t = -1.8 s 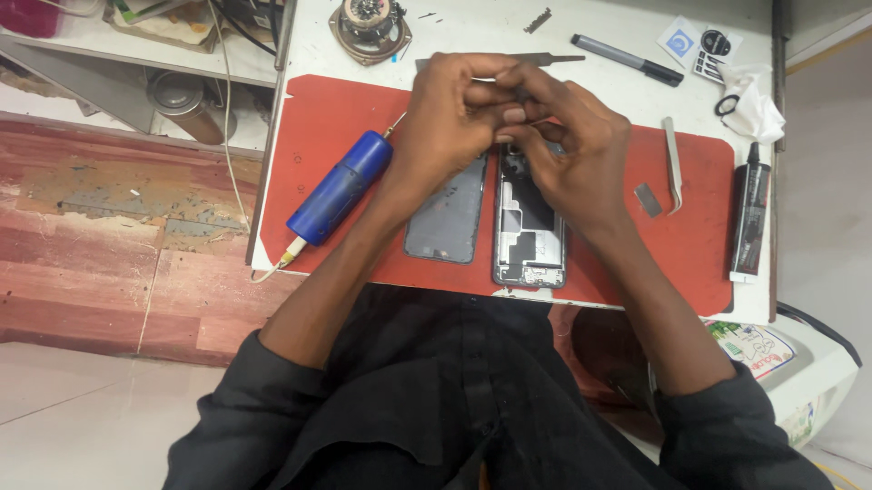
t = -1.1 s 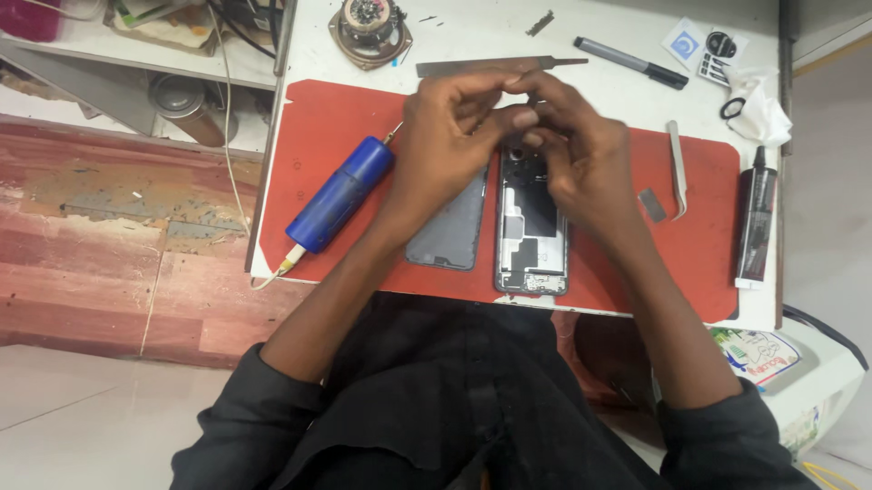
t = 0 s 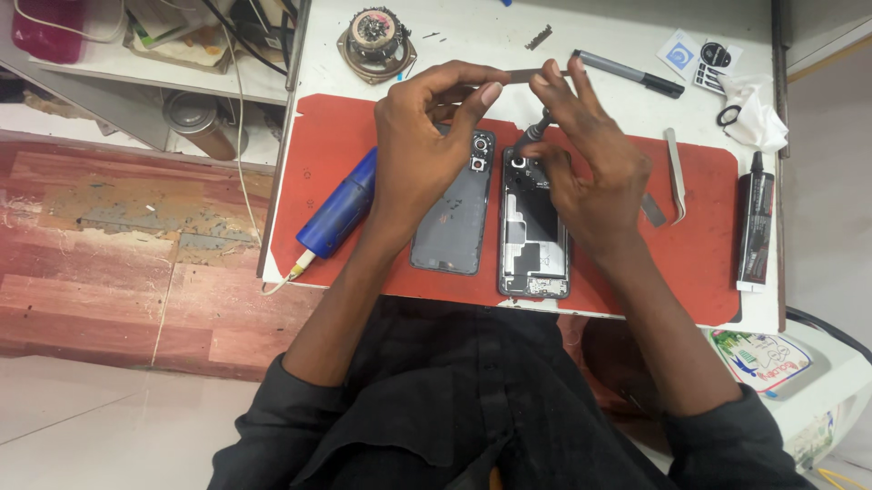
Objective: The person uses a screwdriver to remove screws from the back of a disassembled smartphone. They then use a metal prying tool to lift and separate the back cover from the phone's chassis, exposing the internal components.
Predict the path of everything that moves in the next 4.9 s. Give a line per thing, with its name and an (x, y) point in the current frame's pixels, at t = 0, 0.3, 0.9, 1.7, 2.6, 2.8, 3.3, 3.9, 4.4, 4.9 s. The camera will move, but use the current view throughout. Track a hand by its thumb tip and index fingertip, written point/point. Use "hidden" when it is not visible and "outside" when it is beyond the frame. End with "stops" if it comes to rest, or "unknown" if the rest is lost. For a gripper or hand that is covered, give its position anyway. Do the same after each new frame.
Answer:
grey precision screwdriver: (537, 129) (539, 126) (538, 128) (535, 130) (534, 128) (534, 124) (534, 128) (556, 114) stops
left hand: (496, 83)/(502, 74) (497, 92)/(504, 82) (493, 132)/(495, 130) (498, 143)/(498, 142) (503, 167)/(497, 148) (501, 166)/(495, 147) (498, 160)/(498, 147) (503, 162)/(496, 155) (489, 154)/(497, 156) (506, 161)/(503, 148)
right hand: (558, 138)/(539, 83) (560, 140)/(543, 79) (563, 137)/(546, 73) (561, 133)/(542, 78) (571, 135)/(537, 71) (555, 137)/(535, 77) (567, 137)/(540, 74) (547, 123)/(580, 51) (542, 125)/(573, 55) (548, 122)/(586, 49)

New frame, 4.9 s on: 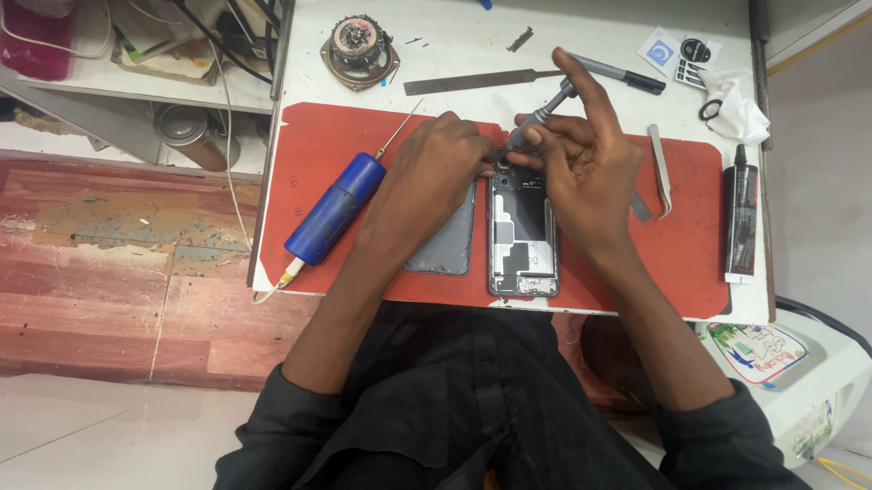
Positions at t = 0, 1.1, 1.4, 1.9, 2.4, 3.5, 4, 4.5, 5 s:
grey precision screwdriver: (537, 117) (557, 111) (555, 113) (558, 110) (596, 92) (517, 121) hidden hidden hidden
left hand: (493, 164)/(489, 152) (431, 201)/(432, 195) (427, 200)/(443, 184) (493, 164)/(489, 152) (448, 124)/(437, 137) (452, 133)/(446, 124) (528, 115)/(572, 31) (516, 113)/(528, 97) (519, 120)/(524, 81)
right hand: (533, 125)/(566, 52) (556, 112)/(593, 49) (554, 113)/(593, 48) (553, 120)/(607, 47) (594, 94)/(655, 36) (497, 131)/(519, 75) (523, 124)/(525, 71) (528, 127)/(517, 88) (537, 139)/(512, 87)

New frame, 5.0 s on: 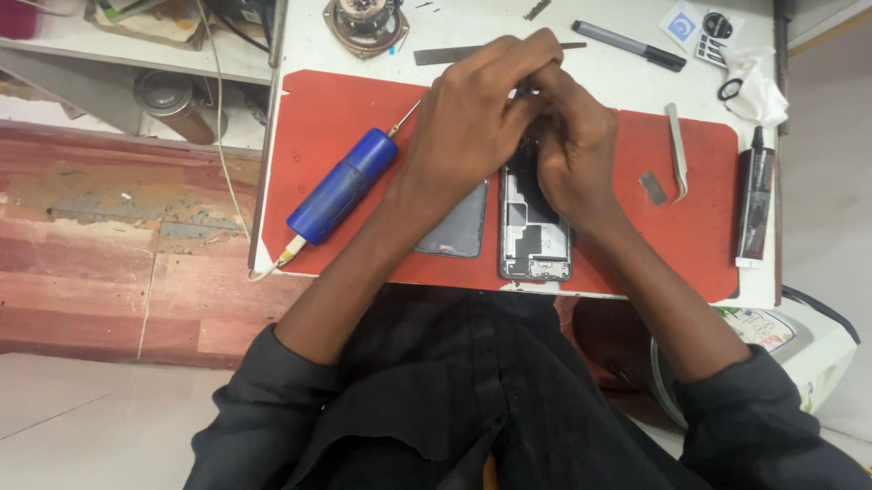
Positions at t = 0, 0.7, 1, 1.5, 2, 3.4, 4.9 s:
left hand: (538, 94)/(548, 50) (520, 92)/(547, 25) (484, 84)/(541, 21) (479, 87)/(523, 46) (495, 143)/(501, 109) (490, 126)/(494, 121) (502, 150)/(500, 124)
right hand: (551, 116)/(531, 58) (555, 98)/(544, 50) (561, 110)/(548, 50) (567, 116)/(549, 51) (578, 111)/(550, 47) (559, 101)/(564, 36) (558, 98)/(597, 17)

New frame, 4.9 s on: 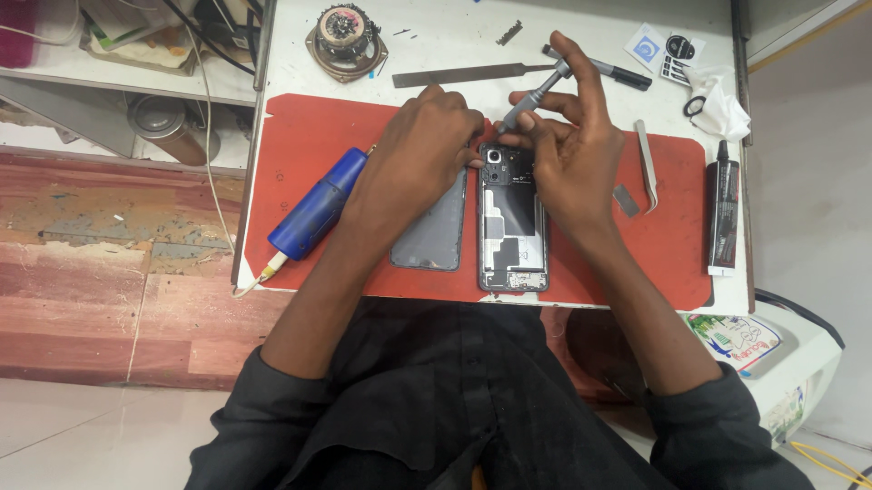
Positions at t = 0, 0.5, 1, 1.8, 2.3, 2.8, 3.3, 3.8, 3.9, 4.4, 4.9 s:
grey precision screwdriver: (529, 102) (523, 105) (521, 104) (520, 103) (525, 102) (529, 103) (537, 100) (544, 101) (547, 99) (535, 103) (539, 107)
left hand: (481, 163)/(478, 138) (476, 159)/(477, 138) (477, 159)/(473, 140) (477, 158)/(472, 140) (478, 161)/(476, 138) (480, 158)/(480, 135) (468, 142)/(478, 140) (484, 148)/(487, 128) (483, 145)/(485, 127) (485, 143)/(479, 129) (477, 124)/(474, 101)
right hand: (531, 112)/(561, 36) (519, 115)/(539, 48) (508, 114)/(541, 50) (513, 117)/(539, 46) (518, 114)/(547, 48) (524, 111)/(553, 45) (532, 107)/(574, 36) (536, 108)/(575, 37) (537, 109)/(576, 35) (541, 111)/(544, 49) (511, 118)/(541, 59)

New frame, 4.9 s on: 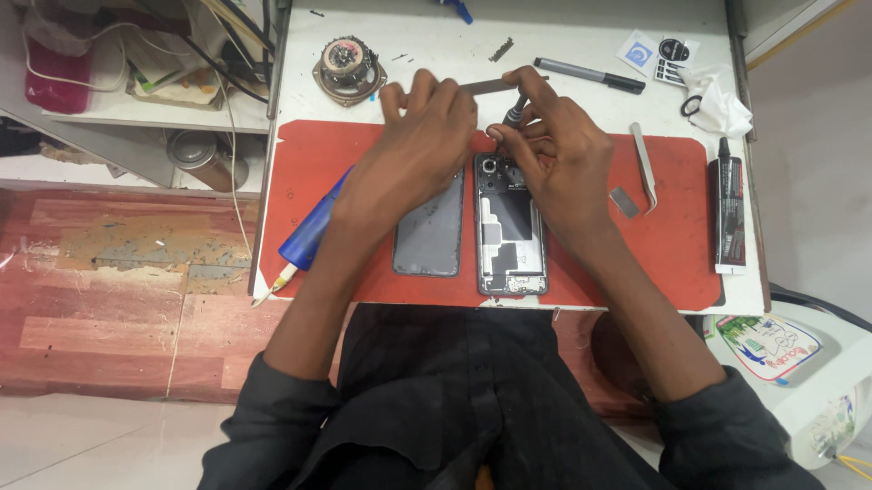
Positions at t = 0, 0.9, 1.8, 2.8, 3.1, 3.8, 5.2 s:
grey precision screwdriver: (515, 114) (514, 116) hidden (514, 112) (504, 117) (503, 129) (501, 131)
left hand: (460, 134)/(456, 113) (437, 203)/(428, 187) (510, 108)/(506, 75) (520, 134)/(501, 71) (505, 126)/(487, 72) (484, 103)/(467, 78) (474, 125)/(473, 95)
right hand: (490, 127)/(512, 70) (492, 121)/(510, 73) (502, 126)/(509, 70) (518, 128)/(507, 71) (530, 135)/(500, 87) (524, 137)/(503, 85) (532, 137)/(510, 82)

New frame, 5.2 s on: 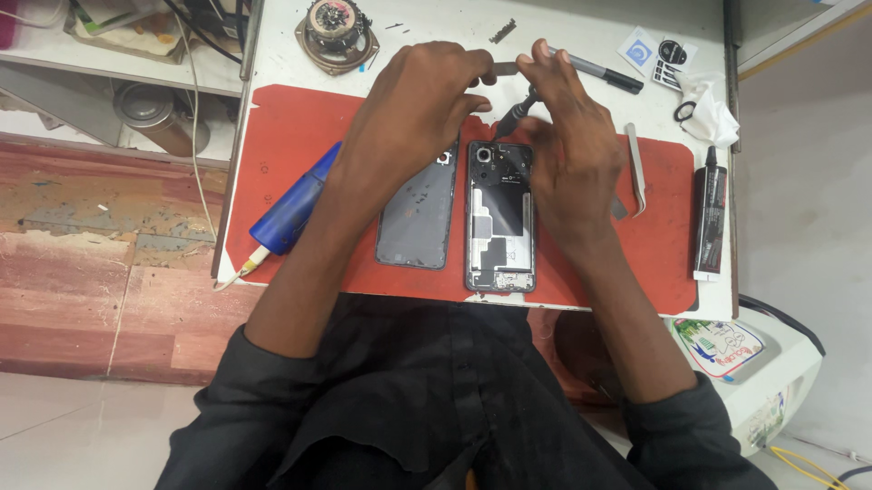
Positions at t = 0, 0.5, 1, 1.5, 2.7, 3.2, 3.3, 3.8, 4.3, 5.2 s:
grey precision screwdriver: (515, 114) (519, 113) (519, 113) (516, 107) (537, 108) (540, 130) (546, 139) (561, 132) (587, 131) (585, 174)
left hand: (486, 105)/(489, 73) (477, 125)/(490, 87) (485, 124)/(486, 101) (478, 120)/(475, 120) (461, 124)/(470, 124) (466, 126)/(467, 129) (465, 125)/(465, 128) (484, 133)/(475, 133) (497, 140)/(487, 128) (482, 121)/(480, 102)
right hand: (544, 124)/(532, 62) (554, 119)/(531, 58) (540, 119)/(530, 66) (525, 128)/(533, 58) (531, 122)/(548, 60) (529, 135)/(557, 116) (532, 141)/(561, 136) (549, 132)/(583, 139) (568, 127)/(607, 140) (571, 169)/(596, 176)

